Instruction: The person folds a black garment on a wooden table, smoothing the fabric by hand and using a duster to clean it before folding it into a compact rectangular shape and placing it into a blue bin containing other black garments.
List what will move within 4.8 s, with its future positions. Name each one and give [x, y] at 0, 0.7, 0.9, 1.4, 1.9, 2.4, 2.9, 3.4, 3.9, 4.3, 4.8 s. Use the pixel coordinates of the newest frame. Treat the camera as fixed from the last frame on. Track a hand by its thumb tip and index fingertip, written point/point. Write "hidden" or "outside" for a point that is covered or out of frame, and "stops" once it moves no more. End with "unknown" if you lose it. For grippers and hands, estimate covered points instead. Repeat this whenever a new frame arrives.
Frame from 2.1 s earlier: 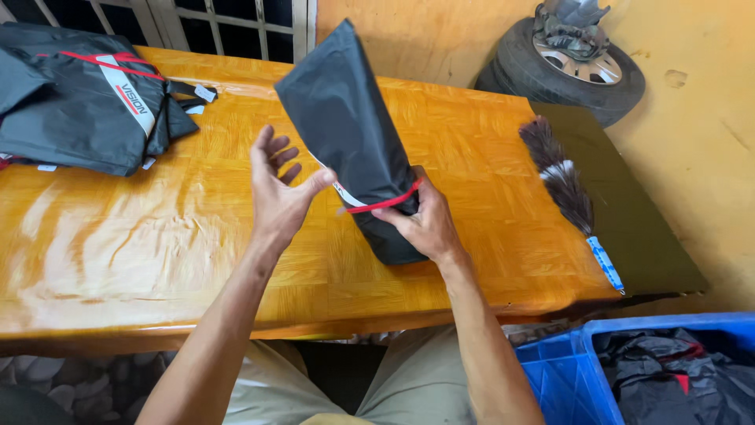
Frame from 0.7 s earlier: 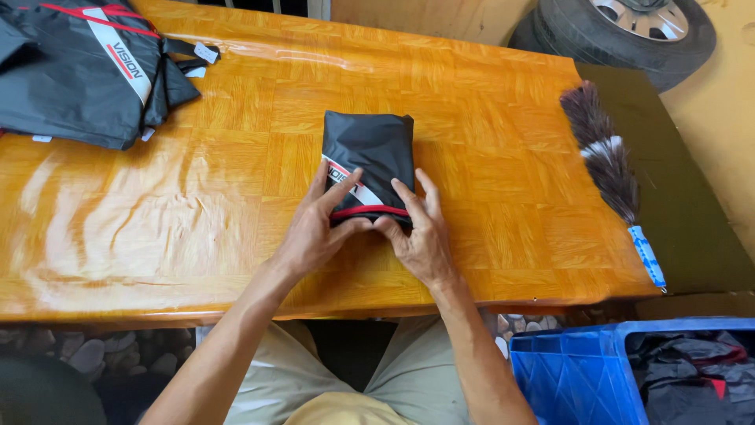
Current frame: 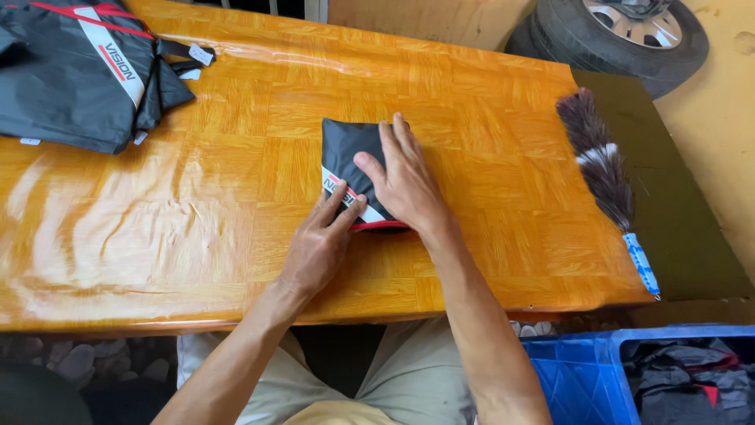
black VISION pouch with red zipper: [363, 172] [368, 174] [366, 177] [368, 174] [384, 177] [387, 189] [387, 193] [387, 192] [391, 192] [387, 192] [364, 190]
left hand: [348, 233]/[363, 211] [385, 176]/[366, 147] [384, 188]/[359, 145] [354, 169]/[330, 139] [381, 169]/[390, 143] [390, 222]/[379, 178] [388, 233]/[380, 162] [385, 241]/[380, 164] [388, 238]/[382, 156] [384, 243]/[381, 160] [374, 160]/[370, 140]
right hand: [359, 169]/[386, 137] [354, 177]/[365, 155] [350, 172]/[375, 145] [376, 168]/[393, 141] [458, 147]/[422, 143] [385, 179]/[392, 149] [382, 184]/[390, 159] [381, 183]/[391, 161] [384, 182]/[403, 152] [382, 184]/[404, 157] [373, 179]/[381, 148]

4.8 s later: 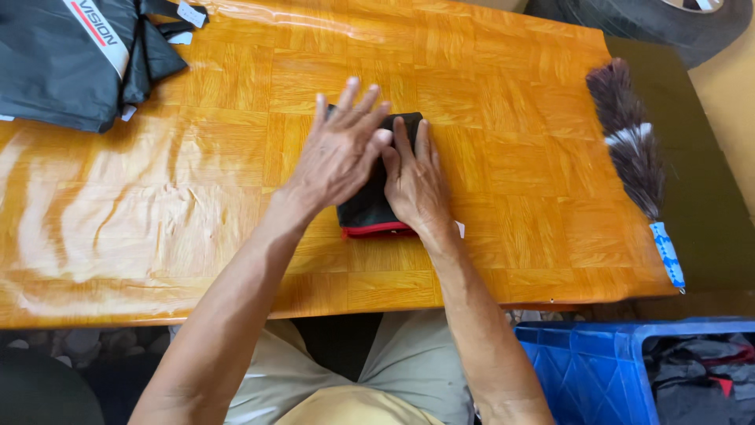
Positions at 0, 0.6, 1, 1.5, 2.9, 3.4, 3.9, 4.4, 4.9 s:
black VISION pouch with red zipper: [380, 175] [379, 166] [390, 168] [390, 171] [396, 194] [422, 183] [411, 190] [402, 193] [400, 196]
left hand: [394, 142]/[388, 118] [415, 172]/[393, 121] [397, 221]/[391, 172] [382, 229]/[389, 205] [381, 166]/[380, 144] [370, 168]/[358, 161] [379, 172]/[351, 132] [376, 167]/[357, 157] [377, 162]/[371, 148]
right hand: [389, 161]/[399, 127] [396, 167]/[410, 133] [388, 241]/[392, 195] [393, 228]/[399, 193] [403, 203]/[409, 168] [346, 183]/[343, 184] [357, 189]/[347, 174] [354, 165]/[345, 172] [370, 153]/[384, 181]

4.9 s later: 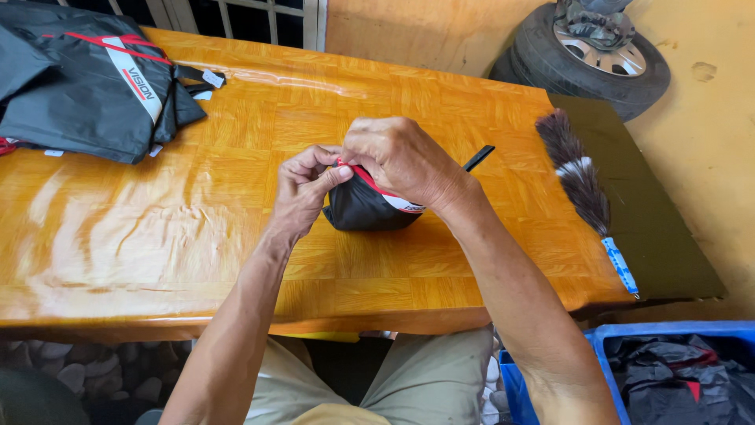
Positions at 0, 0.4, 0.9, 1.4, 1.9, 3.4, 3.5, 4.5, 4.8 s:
black VISION pouch with red zipper: [373, 197] [376, 193] [372, 192] [376, 193] [382, 207] [382, 206] [390, 210] [359, 237] [358, 235]
feather duster with blue handle: [583, 191] [583, 191] [583, 191] [583, 191] [583, 191] [583, 191] [583, 191] [423, 181] [455, 196]
left hand: [356, 176]/[351, 167] [346, 166]/[347, 164] [322, 157]/[327, 160] [320, 157]/[324, 154] [395, 204]/[382, 188] [392, 202]/[384, 189] [397, 213]/[389, 198] [359, 279]/[298, 234] [361, 280]/[290, 226]
right hand: [347, 160]/[358, 178] [368, 156]/[375, 172] [393, 155]/[398, 171] [407, 184]/[414, 165] [407, 161]/[410, 178] [442, 176]/[430, 169] [452, 194]/[445, 182] [497, 261]/[482, 228] [508, 280]/[488, 240]

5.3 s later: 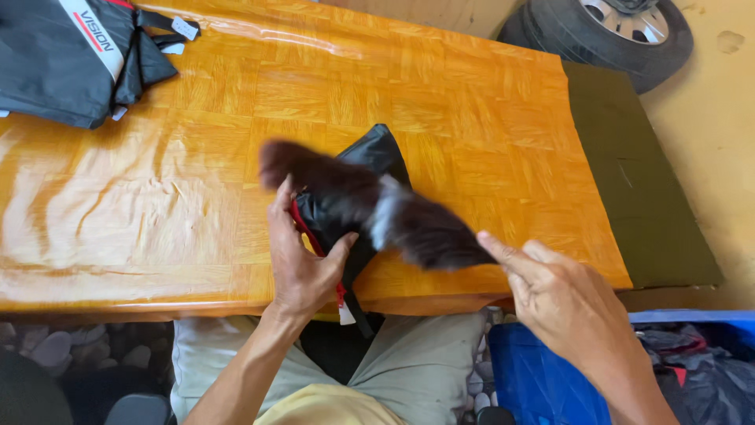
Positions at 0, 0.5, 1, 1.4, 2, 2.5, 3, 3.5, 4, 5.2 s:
black VISION pouch with red zipper: [352, 198] [335, 189] [346, 187] [368, 205] [359, 214] [340, 205] [336, 215] [331, 211] [329, 209] [346, 208]
feather duster with blue handle: [401, 220] [435, 171] [379, 231] [448, 175] [428, 218] [408, 226] [499, 160] [499, 171] stops
left hand: [352, 238]/[298, 199] [342, 251]/[351, 243] [317, 217]/[257, 201] [358, 214]/[281, 164] [358, 242]/[317, 207] [306, 219]/[275, 222] [350, 204]/[342, 166] [348, 205]/[339, 169] [349, 211]/[346, 169] [349, 185]/[322, 149]
right hand: [518, 282]/[486, 238] [511, 276]/[498, 235] [481, 288]/[461, 249] [505, 269]/[486, 221] [487, 304]/[474, 268] [487, 298]/[475, 261] [485, 208]/[487, 183] [353, 182]/[355, 177] [354, 171]/[349, 166] [361, 194]/[384, 163]

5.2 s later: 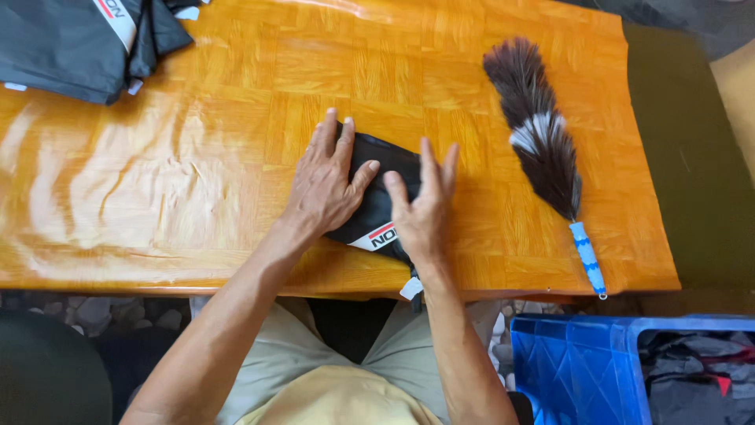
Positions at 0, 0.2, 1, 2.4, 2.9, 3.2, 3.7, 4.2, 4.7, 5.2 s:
black VISION pouch with red zipper: [375, 195] [368, 212] [323, 190] [347, 201] [16, 238] outside outside outside outside hidden
left hand: [380, 170]/[352, 128] [376, 179]/[314, 125] [269, 169]/[275, 144] [322, 195]/[309, 174] outside/[15, 221] outside outside outside outside [405, 255]/[401, 191]
right hand: [393, 181]/[420, 146] [422, 189]/[427, 187] [340, 197]/[343, 173] [383, 204]/[395, 173] [122, 204]/[129, 159] outside outside outside outside [494, 241]/[519, 205]

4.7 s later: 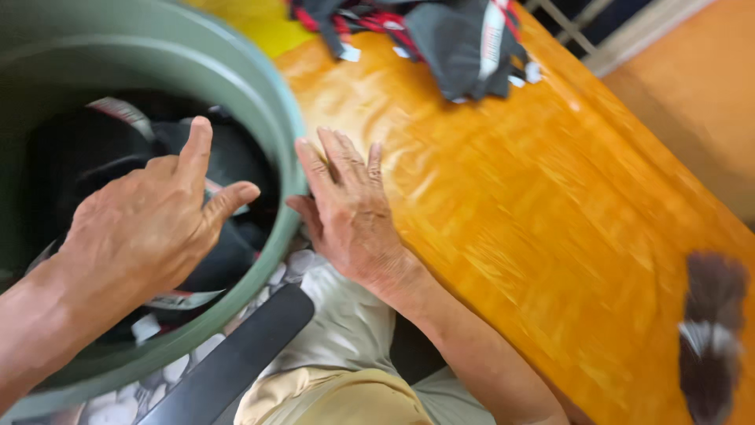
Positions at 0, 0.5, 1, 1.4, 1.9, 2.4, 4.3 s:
long black rain garment: hidden outside outside outside outside outside [571, 182]
left hand: [254, 202]/[200, 134] [597, 305]/[609, 256] [737, 367]/[748, 328] [751, 372]/outside outside outside [406, 99]/[411, 88]
right hand: [292, 205]/[304, 151] [656, 344]/[696, 328] outside outside outside outside [688, 266]/[694, 277]

